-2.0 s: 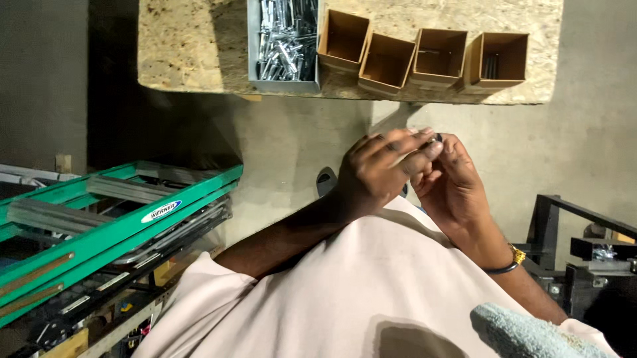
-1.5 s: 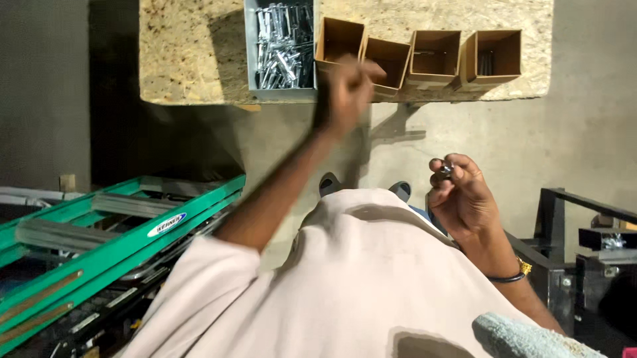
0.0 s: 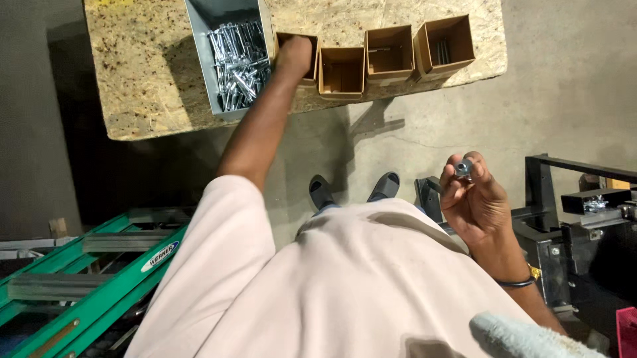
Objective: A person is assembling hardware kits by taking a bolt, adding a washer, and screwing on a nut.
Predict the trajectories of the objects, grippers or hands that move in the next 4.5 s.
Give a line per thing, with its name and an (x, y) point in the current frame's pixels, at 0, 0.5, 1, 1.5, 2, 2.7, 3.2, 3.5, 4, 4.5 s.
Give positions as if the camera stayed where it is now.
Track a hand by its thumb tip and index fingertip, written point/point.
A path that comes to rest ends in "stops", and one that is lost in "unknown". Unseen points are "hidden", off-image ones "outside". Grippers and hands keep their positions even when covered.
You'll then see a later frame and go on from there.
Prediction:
silver anchor bolt: (463, 170) (419, 186) (382, 200) (382, 200) (386, 182) (371, 185) (355, 172) (356, 168) (355, 160) (249, 65)
round metal washer: (463, 169) (407, 188) (371, 196) (378, 196) (377, 182) (365, 185) (346, 170) (348, 167) (344, 153) hidden
left hand: (299, 60)/(303, 67) (397, 214)/(387, 199) (362, 218)/(350, 200) (362, 220)/(361, 208) (365, 210)/(357, 181) (356, 196)/(360, 190) (344, 179)/(338, 172) (346, 171)/(340, 156) (348, 161)/(337, 145) (258, 69)/(253, 57)
right hand: (474, 169)/(474, 166) (417, 195)/(418, 176) (390, 190)/(385, 189) (397, 185)/(385, 194) (398, 172)/(393, 184) (385, 168)/(383, 185) (368, 153)/(367, 171) (367, 152)/(368, 171) (365, 151)/(346, 159) (448, 128)/(435, 137)

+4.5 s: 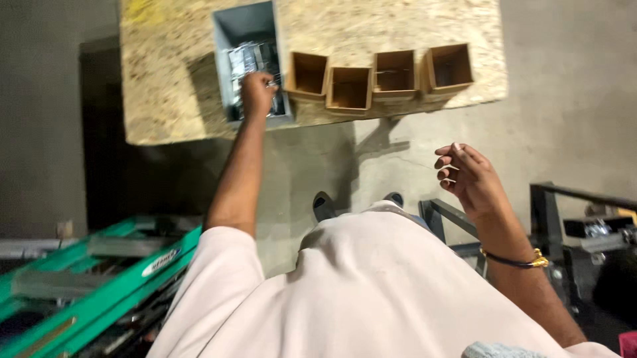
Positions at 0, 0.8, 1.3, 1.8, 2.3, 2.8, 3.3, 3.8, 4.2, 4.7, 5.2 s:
silver anchor bolt: hidden hidden hidden (486, 145) (477, 171) (463, 162) (430, 144) (421, 153) (428, 153) (450, 157) (444, 149)
metal sleeve: hidden hidden hidden hidden hidden hidden (394, 128) (393, 131) (428, 153) (451, 158) (445, 150)
left hand: (277, 88)/(273, 76) (429, 82)/(421, 82) (442, 63)/(443, 62) (474, 132)/(477, 119) (381, 80)/(382, 86) (395, 72)/(410, 67) (418, 144)/(420, 130) (414, 145)/(417, 127) (420, 150)/(434, 116) (347, 109)/(348, 108) (374, 99)/(374, 98)
right hand: (454, 146)/(441, 154) (532, 171)/(514, 176) (552, 169)/(533, 173) (497, 148)/(476, 161) (486, 172)/(472, 187) (469, 166)/(454, 177) (436, 146)/(428, 148) (431, 153)/(427, 154) (438, 143)/(424, 149) (460, 152)/(450, 156) (456, 145)/(440, 148)

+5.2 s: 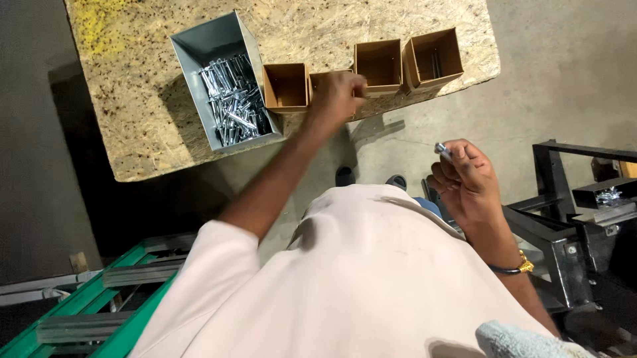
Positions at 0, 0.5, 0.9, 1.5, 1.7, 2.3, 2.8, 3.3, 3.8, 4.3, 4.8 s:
silver anchor bolt: (444, 152) (408, 150) (421, 155) (452, 163) (456, 164) (459, 162) (453, 160) (411, 178) (414, 190) (423, 196) (440, 201)
round metal washer: hidden (396, 154) (419, 151) (452, 160) (456, 162) (457, 159) (452, 157) (414, 175) (413, 185) (418, 188) (436, 191)
left hand: (361, 99)/(361, 99) (388, 163)/(391, 159) (381, 173)/(379, 149) (303, 93)/(303, 91) (295, 91)/(296, 84) (291, 94)/(291, 90) (288, 100)/(291, 79) (400, 203)/(395, 198) (407, 210)/(384, 205) (418, 218)/(393, 201) (422, 227)/(424, 222)
right hand: (457, 148)/(440, 151) (418, 145)/(403, 151) (435, 151)/(418, 155) (461, 164)/(454, 172) (467, 167)/(459, 172) (470, 162)/(460, 168) (464, 160)/(456, 167) (428, 168)/(418, 169) (427, 178)/(410, 180) (436, 183)/(421, 182) (448, 187)/(437, 194)

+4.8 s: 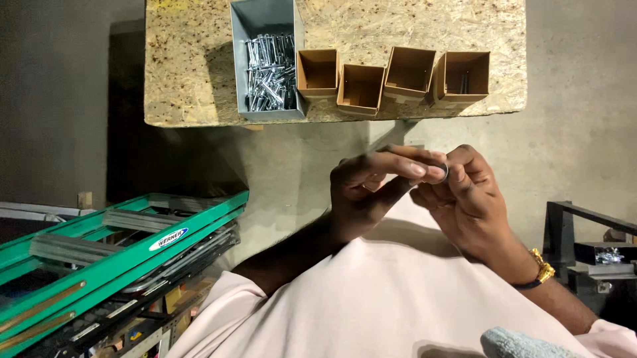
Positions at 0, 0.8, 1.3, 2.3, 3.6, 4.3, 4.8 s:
silver anchor bolt: (443, 172) (432, 196) (422, 190) (418, 181) (416, 163) (410, 156) (382, 155)
round metal washer: (442, 172) (432, 194) (423, 189) hidden (420, 165) (411, 155) (382, 153)
left hand: (421, 183)/(424, 174) (425, 210)/(422, 194) (417, 209)/(409, 195) (411, 190)/(416, 172) (412, 169)/(379, 136) (398, 160)/(393, 143) (362, 161)/(344, 134)
right hand: (454, 170)/(442, 176) (448, 190)/(434, 190) (440, 181)/(427, 187) (431, 172)/(419, 175) (434, 159)/(428, 172) (425, 146)/(420, 159) (392, 140)/(359, 130)

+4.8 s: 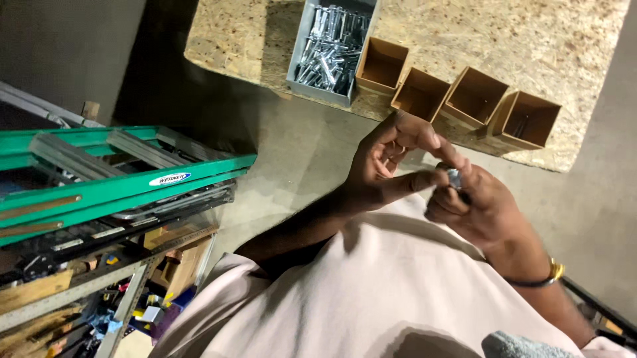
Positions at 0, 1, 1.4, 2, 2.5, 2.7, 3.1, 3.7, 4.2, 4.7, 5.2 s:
silver anchor bolt: (454, 180) (335, 46) hidden hidden hidden hidden hidden hidden hidden hidden hidden
silver anchor bolt: hidden hidden hidden hidden (565, 119) (582, 181) (550, 220) (553, 233) (546, 193) (506, 193) (514, 216)
metal sleeve: hidden hidden hidden hidden hidden hidden hidden hidden (519, 137) (485, 168) (514, 216)
open brown cardboard box: (475, 98) (475, 98) (475, 98) (475, 98) (476, 95) (475, 103) (478, 104) (494, 87) stops
left hand: (439, 181)/(431, 148) (346, 50)/(343, 41) (365, 86)/(365, 89) (370, 120)/(372, 116) (471, 131)/(488, 101) (459, 135)/(457, 139) (470, 136)/(452, 140) (451, 106)/(454, 113) (522, 119)/(525, 105) (509, 192)/(519, 183) (506, 225)/(541, 193)
right hand: (463, 167)/(428, 144) (497, 161)/(494, 161) (526, 131)/(524, 127) (525, 126)/(516, 133) (572, 125)/(587, 126) (607, 179)/(616, 185) (567, 213)/(559, 206) (570, 227)/(554, 213) (556, 192)/(553, 194) (514, 199)/(519, 206) (535, 195)/(499, 190)

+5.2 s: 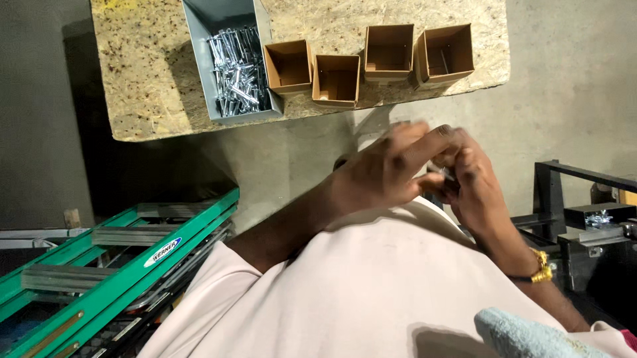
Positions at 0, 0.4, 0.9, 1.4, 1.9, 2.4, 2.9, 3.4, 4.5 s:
silver anchor bolt: (448, 174) (458, 162) (457, 169) (468, 167) (440, 171) (432, 177) (438, 190) (453, 185) (422, 179)
metal sleeve: (448, 174) (458, 162) (457, 169) (469, 169) (446, 178) hidden hidden hidden hidden
round metal washer: hidden hidden hidden (397, 91) (432, 163) (432, 174) (437, 187) (452, 183) (421, 178)
left hand: (444, 186)/(457, 146) (343, 74)/(347, 74) (339, 70)/(337, 76) (393, 97)/(389, 93) (428, 185)/(421, 177) (423, 192)/(419, 180) (296, 71)/(303, 73) (302, 79)/(303, 79) (409, 197)/(408, 180)
right hand: (457, 147)/(430, 151) (459, 158)/(464, 160) (459, 166)/(474, 177) (470, 155)/(476, 165) (442, 169)/(442, 160) (446, 171)/(435, 162) (443, 189)/(443, 175) (457, 187)/(461, 174) (422, 188)/(422, 171)

